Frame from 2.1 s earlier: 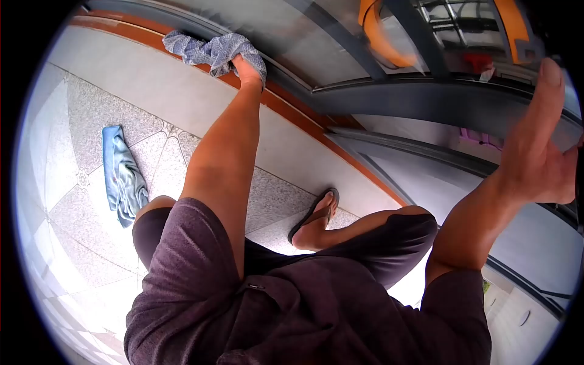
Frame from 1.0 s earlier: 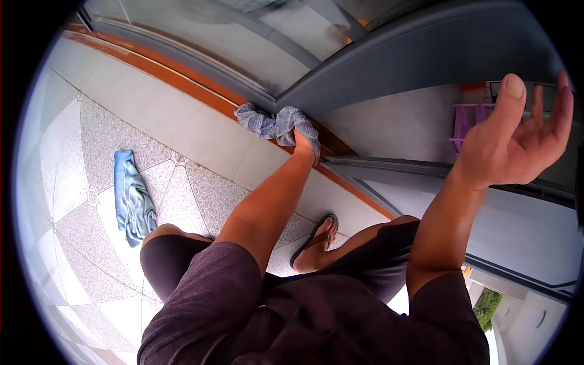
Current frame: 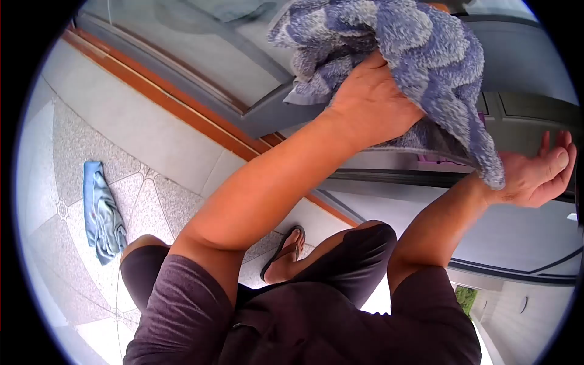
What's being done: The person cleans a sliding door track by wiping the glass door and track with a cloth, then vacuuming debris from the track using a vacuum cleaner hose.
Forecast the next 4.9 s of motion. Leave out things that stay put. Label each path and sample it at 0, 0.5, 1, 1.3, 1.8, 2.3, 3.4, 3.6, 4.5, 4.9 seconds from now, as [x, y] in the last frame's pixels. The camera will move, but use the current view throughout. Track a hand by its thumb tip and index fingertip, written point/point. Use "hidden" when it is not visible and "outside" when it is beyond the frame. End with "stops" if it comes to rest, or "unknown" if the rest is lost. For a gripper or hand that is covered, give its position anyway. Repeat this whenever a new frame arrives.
blue-grey patterned towel: [401, 59] [232, 125] [165, 101] [156, 102] [153, 102] [179, 109] [195, 116] [208, 119] [234, 136] [220, 128]
grey-framed sliding glass door: [219, 46] [267, 30] [245, 16] [245, 9] [245, 9] [284, 65] stops
left hand: [414, 123]/[419, 84] [218, 108]/[225, 105] [143, 100]/[149, 87] [134, 103]/[137, 90] [133, 100]/[138, 88] [164, 102]/[173, 90] [202, 113]/[200, 108] [219, 119]/[213, 115] [246, 128]/[250, 118] [229, 111]/[237, 102]
right hand: [569, 158]/[571, 146] outside [350, 18]/outside [383, 58]/[392, 10] [388, 70]/[407, 27] [392, 62]/[417, 21] [356, 66]/[380, 28] [367, 84]/[394, 48] [368, 78]/[403, 50] [378, 94]/[413, 70]

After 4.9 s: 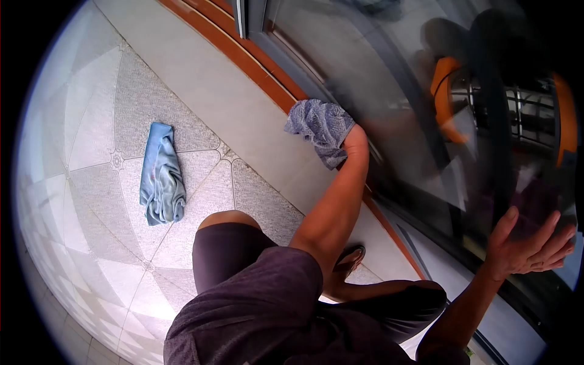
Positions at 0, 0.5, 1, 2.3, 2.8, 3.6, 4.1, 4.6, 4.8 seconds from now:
blue-grey patterned towel: [321, 128] [254, 59] [288, 86] [342, 124] hidden [265, 6] outside outside [246, 37]
left hand: [337, 113]/[346, 104] [263, 37]/[269, 38] [319, 90]/[306, 75] [374, 131]/[371, 117] unknown
right hand: [515, 203]/[556, 208] [516, 205]/[554, 211] [519, 207]/[556, 208] [528, 221]/[558, 217] [533, 229]/[560, 219] [529, 219]/[556, 213] [533, 226]/[559, 216] [524, 217]/[554, 209] [520, 217]/[550, 208]

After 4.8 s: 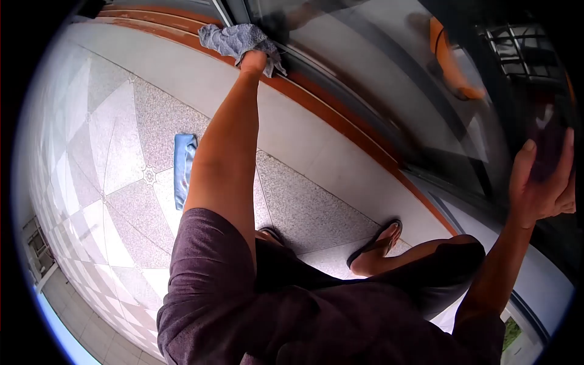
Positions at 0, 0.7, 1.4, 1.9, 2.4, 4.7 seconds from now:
blue-grey patterned towel: [239, 42] [288, 95] outside outside outside hidden
grey-framed sliding glass door: [420, 73] [420, 73] [420, 73] [420, 73] [456, 92] hidden
left hand: [257, 37]/[250, 31] [252, 70]/[272, 64] unknown
right hand: [534, 146]/[563, 129] [536, 147]/[563, 129] [527, 233]/[567, 203] [547, 300]/[555, 298] [531, 287]/[547, 275] unknown

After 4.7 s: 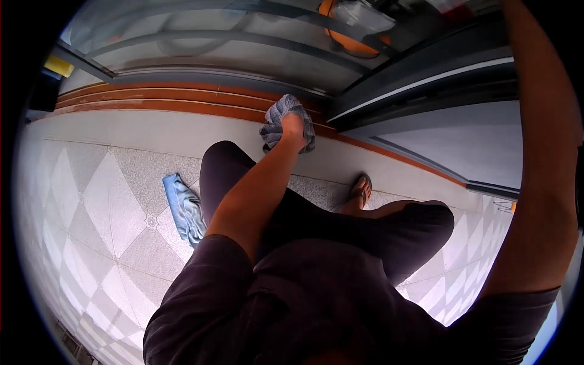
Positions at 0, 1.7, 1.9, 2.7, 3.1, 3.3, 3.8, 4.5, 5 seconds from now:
blue-grey patterned towel: hidden [246, 104] [214, 92] [225, 97] [165, 82] [90, 53] [128, 74] [209, 82] [129, 39]

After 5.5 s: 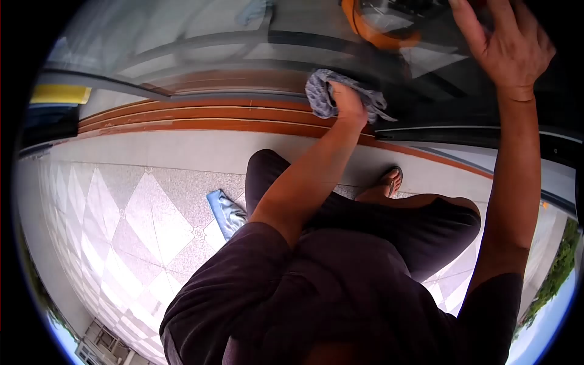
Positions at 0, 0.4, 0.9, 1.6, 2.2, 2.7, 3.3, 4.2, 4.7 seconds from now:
blue-grey patterned towel: [336, 93] [300, 142] [175, 222] [159, 234] [162, 236] [158, 233] [156, 239] [179, 231] [185, 227]
grey-framed sliding glass door: [283, 41] [310, 32] [295, 43] [303, 10] outside [358, 34] [385, 56] [437, 60] [469, 63]
left hand: [328, 72]/[346, 62] [244, 134]/[293, 108] [146, 254]/[146, 220] [146, 258]/[141, 236] [148, 258]/[144, 236] [139, 258]/[138, 231] [133, 262]/[133, 235] [145, 232]/[163, 205] [146, 227]/[163, 203]

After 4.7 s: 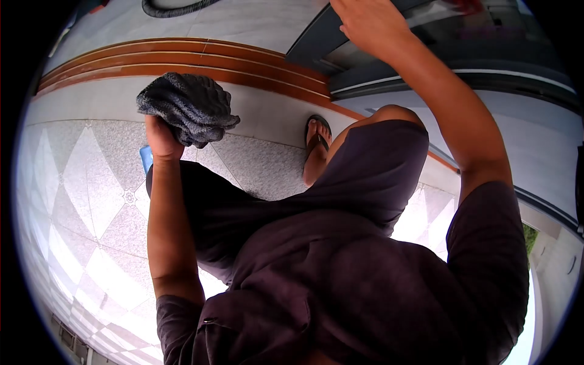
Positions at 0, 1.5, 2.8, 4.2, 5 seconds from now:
grey-framed sliding glass door: [424, 38] [461, 68] [471, 75] [556, 111] [556, 111]
left hand: [148, 99]/[173, 82] [152, 96]/[176, 80] [151, 97]/[175, 81] [247, 48]/[254, 51] [176, 68]/[190, 70]
right hand: [347, 10]/outside [410, 105]/[415, 48] [425, 112]/[436, 69] unknown

